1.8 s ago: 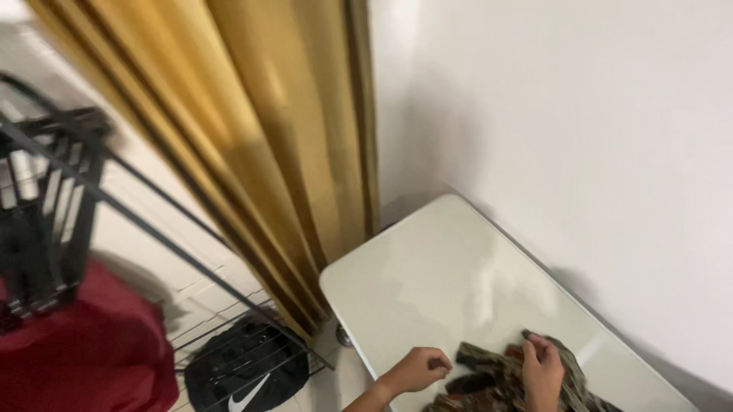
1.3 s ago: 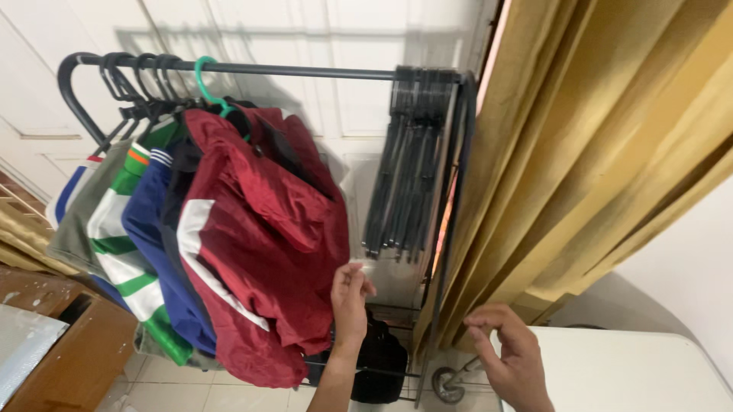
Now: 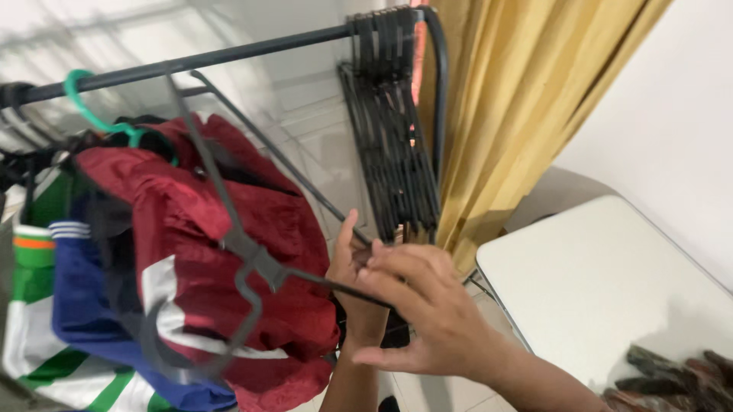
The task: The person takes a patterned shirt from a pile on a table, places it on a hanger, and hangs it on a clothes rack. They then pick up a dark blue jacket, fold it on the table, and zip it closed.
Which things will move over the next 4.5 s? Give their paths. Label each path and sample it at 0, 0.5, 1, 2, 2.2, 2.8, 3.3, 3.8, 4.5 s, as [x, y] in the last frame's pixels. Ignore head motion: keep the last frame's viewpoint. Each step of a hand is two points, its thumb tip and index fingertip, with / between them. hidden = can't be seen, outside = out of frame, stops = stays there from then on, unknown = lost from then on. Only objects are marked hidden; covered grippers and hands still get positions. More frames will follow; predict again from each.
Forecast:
black plastic hanger: [258, 261] [535, 279] [699, 411] outside outside outside outside [678, 175] [630, 225]
patterned batik shirt: [676, 387] [676, 387] [676, 387] outside outside outside outside outside outside
left hand: [380, 243]/[357, 216] [466, 297]/[433, 275] [554, 295]/[568, 306] outside outside outside outside [667, 223]/[677, 225] [654, 298]/[651, 279]
right hand: [359, 350]/[367, 278] [586, 326]/[571, 322] outside outside outside outside outside [662, 306]/[658, 302] [669, 313]/[686, 304]

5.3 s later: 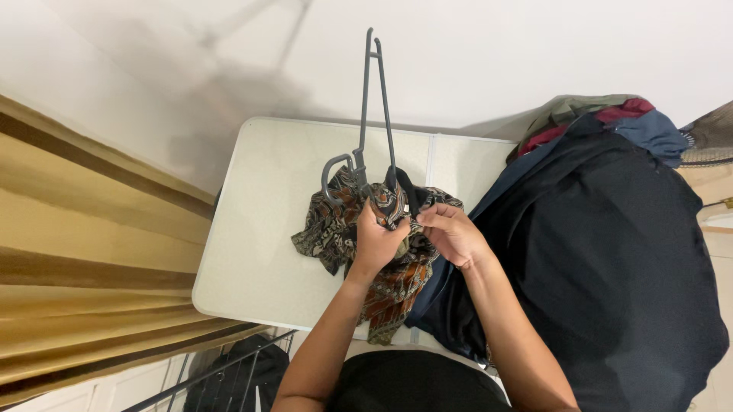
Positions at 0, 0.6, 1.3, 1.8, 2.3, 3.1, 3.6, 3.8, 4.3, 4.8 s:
black plastic hanger: [361, 169] [345, 168] [345, 145] [351, 158] [370, 146] [395, 156] [386, 126] [406, 124] [371, 151] [379, 170]
patterned batik shirt: [384, 252] [390, 249] [392, 241] [392, 248] [392, 255] [390, 258] [395, 248] [397, 244] [415, 245] [416, 244]
left hand: [409, 217]/[398, 204] [402, 212]/[392, 196] [394, 201]/[384, 174] [403, 209]/[393, 184] [394, 223]/[396, 187] [395, 234]/[405, 194] [372, 200]/[385, 165] [385, 195]/[398, 170] [354, 165]/[367, 153] [356, 169]/[361, 166]
right hand: [422, 215]/[424, 214] [476, 181]/[477, 182] [434, 203]/[437, 206] [437, 207]/[445, 214] [432, 225]/[431, 220] [436, 232]/[433, 223] [481, 210]/[479, 195] [452, 205]/[447, 205] [504, 182]/[493, 176] [505, 178]/[506, 171]

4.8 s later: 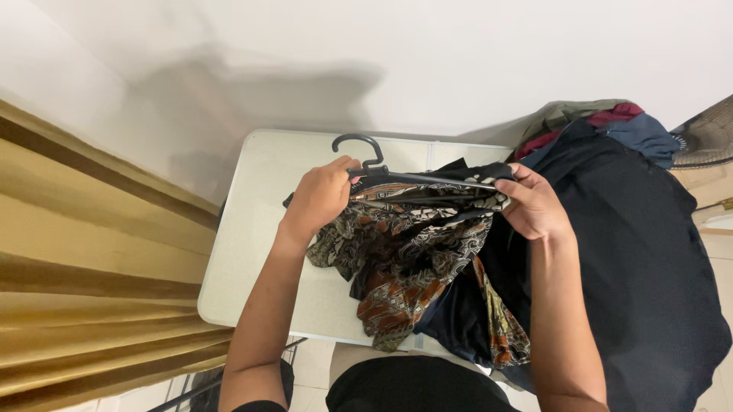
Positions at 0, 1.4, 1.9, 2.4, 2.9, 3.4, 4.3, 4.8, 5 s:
black plastic hanger: [373, 174] [458, 97] [424, 73] [469, 59] [516, 45] [460, 3] [340, 52] [304, 144] [291, 178]
patterned batik shirt: [412, 246] [423, 215] [413, 213] [430, 205] [460, 195] [432, 179] [423, 178] [406, 203] [390, 223]
left hand: [351, 174]/[356, 171] [320, 101]/[321, 101] [329, 106]/[330, 92] [351, 98]/[356, 79] [362, 92]/[368, 53] [300, 62]/[312, 43] [254, 119]/[262, 111] [273, 195]/[278, 191] [282, 226]/[285, 221]
right hand: [498, 179]/[498, 171] [517, 153]/[534, 151] [496, 183]/[509, 183] [551, 143]/[556, 140] [576, 103]/[581, 121] [565, 134]/[568, 115] [619, 214]/[611, 199] [548, 183]/[545, 177] [519, 187]/[517, 180]

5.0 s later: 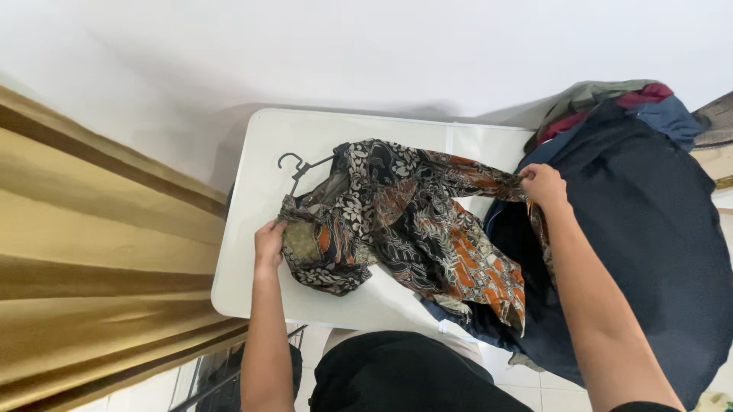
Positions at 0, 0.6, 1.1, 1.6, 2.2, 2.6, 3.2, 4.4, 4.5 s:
black plastic hanger: [302, 171] [310, 186] stops
patterned batik shirt: [395, 217] [401, 227] [420, 239] [421, 237] [425, 239] [426, 237] [421, 238] [425, 234] [425, 232]
left hand: [286, 221]/[289, 216] [286, 227]/[282, 225] [317, 235]/[312, 234] [355, 228]/[357, 217] [366, 212]/[364, 205] [367, 212]/[365, 205] [367, 207]/[365, 203] stops
right hand: [525, 180]/[523, 173] [410, 253]/[403, 232] [393, 232]/[395, 227] [374, 217]/[381, 213] [383, 205]/[380, 205] [384, 203]/[383, 201] [370, 206]/[372, 208] [382, 196]/[382, 195] [382, 199]/[381, 197]

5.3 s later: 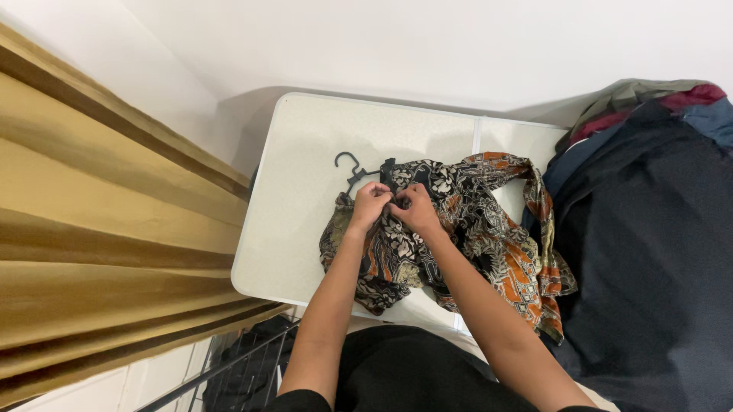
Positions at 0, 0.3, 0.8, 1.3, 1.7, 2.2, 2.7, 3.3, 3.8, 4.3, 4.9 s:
patterned batik shirt: [447, 229] [448, 229] [445, 233] [441, 232] [440, 235] [439, 235] [439, 235] [442, 233] [445, 234] [446, 235] [440, 245]
left hand: [390, 194]/[388, 190] [388, 193]/[386, 189] [390, 202]/[393, 192] [384, 199]/[387, 193] [384, 194]/[385, 189] [387, 194]/[385, 193] [392, 195]/[389, 191] [395, 198]/[394, 193] [392, 198]/[391, 192] [393, 201]/[391, 192] [396, 204]/[406, 193]
right hand: [395, 206]/[400, 197] [402, 209]/[407, 204] [417, 205]/[408, 195] [404, 195]/[403, 189] [410, 197]/[397, 190] [408, 199]/[396, 190] [406, 190]/[398, 190] [402, 199]/[402, 198] [399, 198]/[401, 195] [401, 199]/[401, 195] [401, 207]/[404, 205]

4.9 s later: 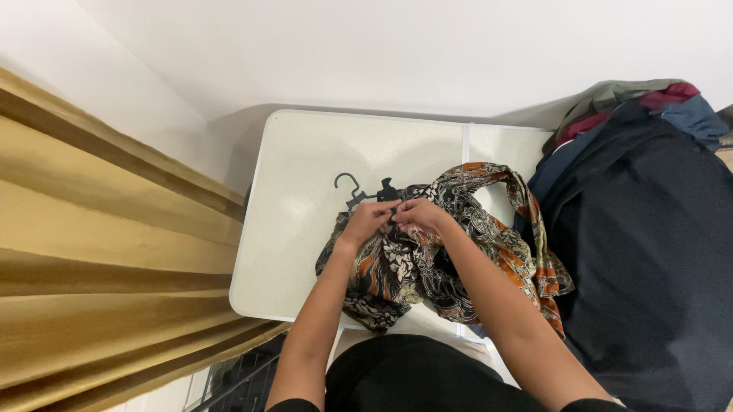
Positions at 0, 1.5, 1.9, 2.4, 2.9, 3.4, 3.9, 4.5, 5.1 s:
patterned batik shirt: [435, 252] [432, 245] [435, 244] [437, 242] [443, 244] [441, 242] stops
left hand: [389, 215]/[398, 203] [336, 213]/[333, 209] [355, 219]/[347, 213] [370, 203]/[369, 204] [377, 204]/[369, 202] [371, 207]/[369, 203] [374, 208]/[370, 205] [379, 213]/[374, 210] [376, 206]/[376, 202]
right hand: [394, 217]/[397, 215] [382, 192]/[395, 195] [376, 192]/[387, 185] [383, 201]/[381, 199] [396, 197]/[393, 194] [381, 209]/[379, 208] [381, 210]/[379, 205] [386, 211]/[384, 214] [385, 201]/[382, 205]

